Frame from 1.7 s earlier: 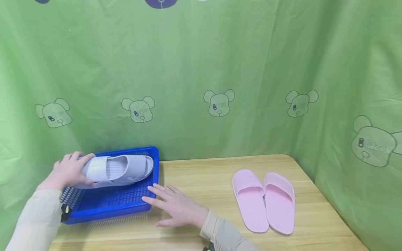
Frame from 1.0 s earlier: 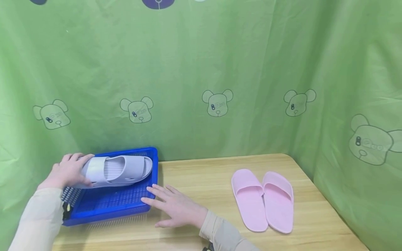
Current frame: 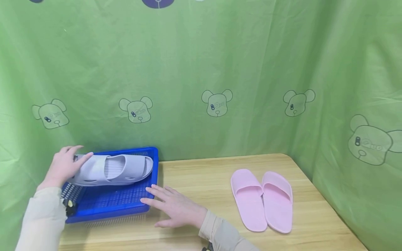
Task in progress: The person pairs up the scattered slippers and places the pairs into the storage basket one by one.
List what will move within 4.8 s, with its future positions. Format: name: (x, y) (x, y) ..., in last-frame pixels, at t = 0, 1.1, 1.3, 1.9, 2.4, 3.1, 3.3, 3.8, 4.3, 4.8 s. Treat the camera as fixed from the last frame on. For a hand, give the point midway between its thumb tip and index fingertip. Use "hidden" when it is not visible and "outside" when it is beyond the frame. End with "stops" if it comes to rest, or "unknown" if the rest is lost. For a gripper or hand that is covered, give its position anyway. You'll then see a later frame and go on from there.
left hand: (100, 149) (85, 142) (84, 142) (82, 142) (78, 143) (78, 145) (80, 145) (83, 147) (86, 146) (87, 147)

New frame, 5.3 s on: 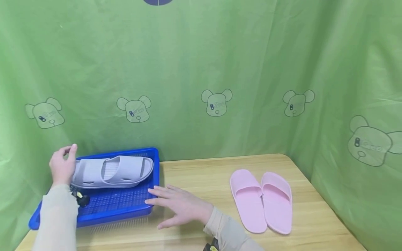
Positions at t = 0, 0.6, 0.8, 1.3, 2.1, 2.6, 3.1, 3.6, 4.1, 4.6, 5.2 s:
left hand: (85, 145) (88, 140) (91, 136) (98, 130) (112, 133) (124, 140) (137, 150) (148, 155) (163, 160) (179, 167) (194, 174)

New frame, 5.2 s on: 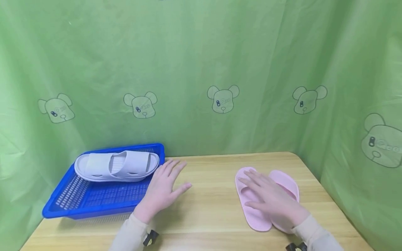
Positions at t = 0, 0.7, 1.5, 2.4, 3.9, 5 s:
left hand: (198, 171) (213, 178) (233, 172) (249, 169) (260, 173) (263, 178)
right hand: (252, 189) (261, 183) (275, 178) (282, 177) (283, 178) unknown

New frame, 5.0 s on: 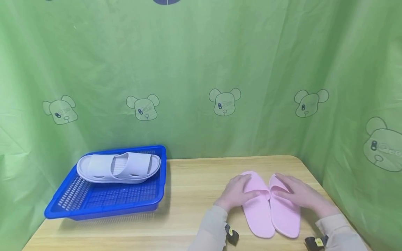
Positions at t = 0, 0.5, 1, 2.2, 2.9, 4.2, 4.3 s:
pink slipper: (257, 204) (258, 207) (258, 208) (250, 200) (242, 192) (233, 181) (233, 180)
pink slipper: hidden (285, 207) (285, 207) (280, 201) (281, 194) (281, 183) (280, 182)
left hand: (264, 181) (263, 183) (263, 183) (253, 175) (244, 170) (231, 165) (230, 164)

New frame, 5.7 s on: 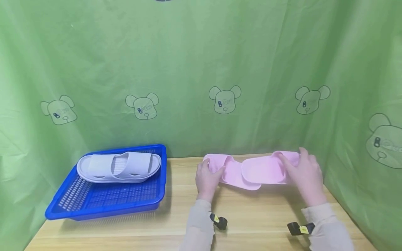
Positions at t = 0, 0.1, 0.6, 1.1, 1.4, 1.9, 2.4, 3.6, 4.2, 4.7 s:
pink slipper: (231, 172) (231, 172) (229, 172) (228, 173) (228, 174) (227, 173) (227, 171) (228, 170) (225, 169) (223, 168)
pink slipper: (274, 169) (273, 168) (267, 166) (264, 168) (263, 168) (261, 168) (259, 169) (252, 169) (246, 167) (243, 166)
right hand: (299, 150) (298, 150) (291, 148) (287, 149) (285, 150) (283, 151) (281, 152) (274, 153) (268, 154) (266, 155)

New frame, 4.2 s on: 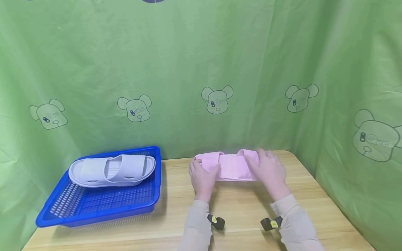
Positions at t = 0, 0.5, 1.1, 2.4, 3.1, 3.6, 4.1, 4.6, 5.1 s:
pink slipper: (240, 166) (237, 165) (235, 164) stops
right hand: (261, 152) (259, 153) (255, 156) (256, 163) (252, 164) stops

